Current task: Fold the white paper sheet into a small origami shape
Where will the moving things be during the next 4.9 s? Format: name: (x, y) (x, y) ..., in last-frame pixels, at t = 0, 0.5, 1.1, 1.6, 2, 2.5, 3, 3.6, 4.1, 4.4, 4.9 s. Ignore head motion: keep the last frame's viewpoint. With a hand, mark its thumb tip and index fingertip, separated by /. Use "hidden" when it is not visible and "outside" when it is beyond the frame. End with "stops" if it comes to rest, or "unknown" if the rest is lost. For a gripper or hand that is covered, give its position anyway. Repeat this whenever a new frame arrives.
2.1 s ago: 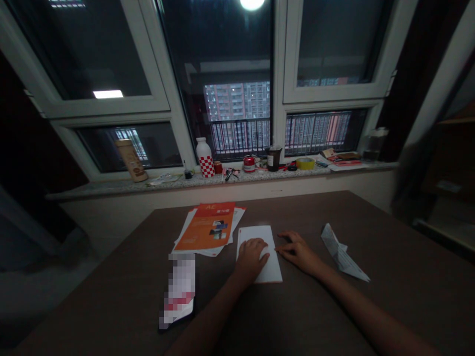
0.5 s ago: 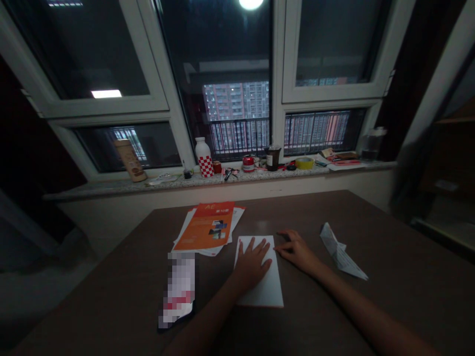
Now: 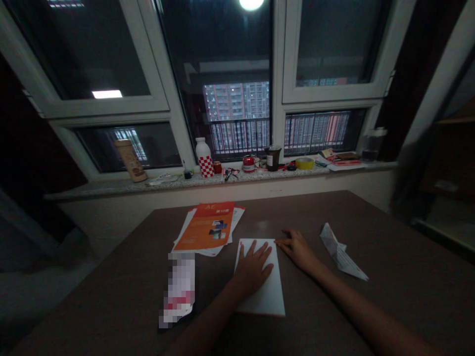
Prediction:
white paper sheet with orange trim: (259, 274) (259, 270) (261, 256) (265, 251) (265, 249) (263, 245) (266, 247) (263, 246) (271, 249) (274, 252) (275, 253)
left hand: (272, 266)/(273, 249) (271, 262)/(270, 246) (264, 253)/(266, 252) (272, 294)/(274, 257) (268, 278)/(270, 265) (261, 251)/(264, 252) (260, 250)/(259, 235) (261, 254)/(264, 247) (265, 256)/(268, 255) (261, 258)/(266, 248) (258, 258)/(262, 249)
right hand: (280, 244)/(276, 242) (281, 247)/(275, 237) (277, 260)/(271, 252) (282, 255)/(276, 245) (287, 251)/(277, 247) (285, 258)/(277, 250) (283, 244)/(283, 246) (280, 248)/(275, 243) (281, 246)/(276, 244) (283, 251)/(275, 243) (284, 252)/(271, 244)

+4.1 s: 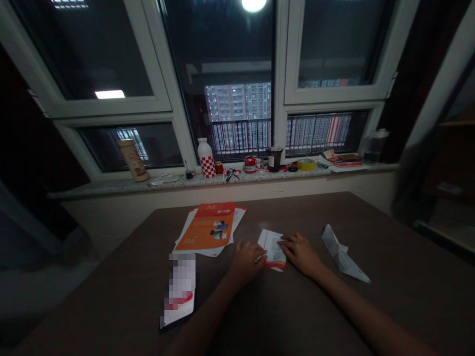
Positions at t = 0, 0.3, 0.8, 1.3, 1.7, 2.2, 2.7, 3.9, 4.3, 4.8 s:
white paper sheet with orange trim: (273, 250) (276, 253) (276, 254) (276, 254) (276, 254) (276, 255) (279, 258) stops
left hand: (266, 257)/(269, 255) (263, 258)/(267, 249) (260, 259)/(263, 250) (261, 258)/(262, 245) (260, 257)/(263, 247) (259, 254)/(262, 249) (260, 256)/(264, 250) (259, 255)/(263, 252) (261, 258)/(264, 253) (262, 256)/(262, 247)
right hand: (282, 247)/(277, 245) (285, 252)/(276, 244) (286, 253)/(273, 245) (276, 257)/(269, 245) (275, 256)/(268, 245) (275, 258)/(268, 246) (281, 261)/(271, 249) stops

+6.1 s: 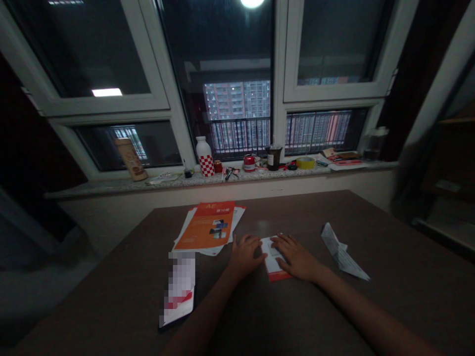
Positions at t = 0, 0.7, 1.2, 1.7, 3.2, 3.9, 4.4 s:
white paper sheet with orange trim: (278, 257) (280, 257) (280, 256) (280, 257) (272, 249) stops
right hand: (278, 261)/(271, 248) (283, 247)/(281, 250) (287, 246)/(286, 247) (289, 248)/(286, 248) (286, 249)/(281, 244) (291, 265)/(282, 243) (292, 267)/(283, 244)

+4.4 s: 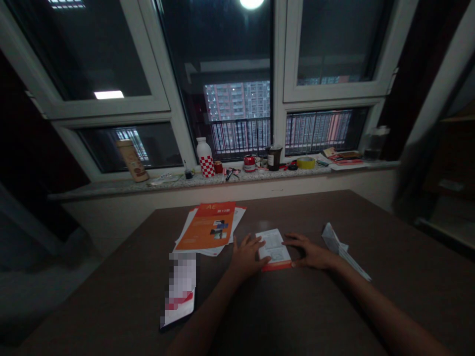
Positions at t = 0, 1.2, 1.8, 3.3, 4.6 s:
white paper sheet with orange trim: (272, 249) hidden (269, 257) (270, 259) (265, 252)
right hand: (293, 267)/(283, 244) (283, 247)/(278, 244) (282, 245)/(277, 242) (282, 249)/(279, 241) (281, 255)/(277, 244)

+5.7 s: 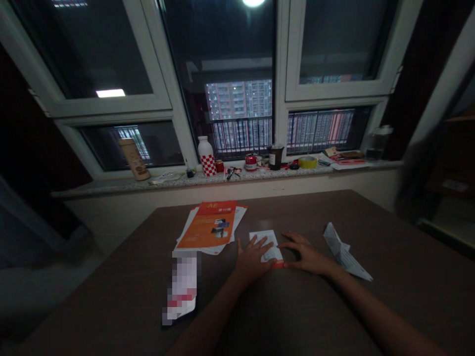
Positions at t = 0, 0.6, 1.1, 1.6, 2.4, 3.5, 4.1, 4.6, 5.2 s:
right hand: (285, 267)/(279, 248) (284, 251)/(279, 250) (282, 244)/(276, 241) (281, 245)/(276, 239) (281, 244)/(277, 239) (283, 257)/(279, 243) (285, 263)/(279, 247) (285, 264)/(279, 246) (283, 257)/(282, 257)

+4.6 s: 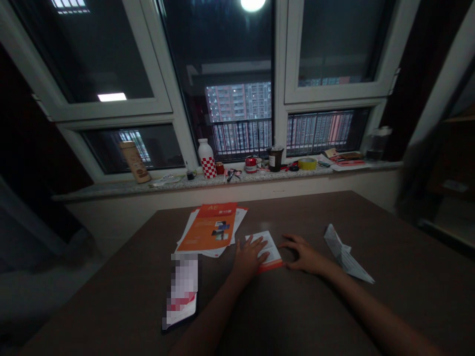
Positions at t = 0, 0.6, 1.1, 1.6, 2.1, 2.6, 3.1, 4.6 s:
white paper sheet with orange trim: (263, 251) (264, 254) (264, 253) (265, 259) stops
left hand: (268, 254)/(269, 242) (268, 256)/(269, 245) (268, 257)/(270, 245) (269, 263)/(271, 252) unknown
right hand: (286, 266)/(279, 248) (284, 260)/(283, 260) (280, 250)/(278, 250) (282, 255)/(278, 254) (281, 248)/(277, 247) (281, 247)/(275, 240) (280, 248)/(275, 240) (288, 279)/(277, 245)

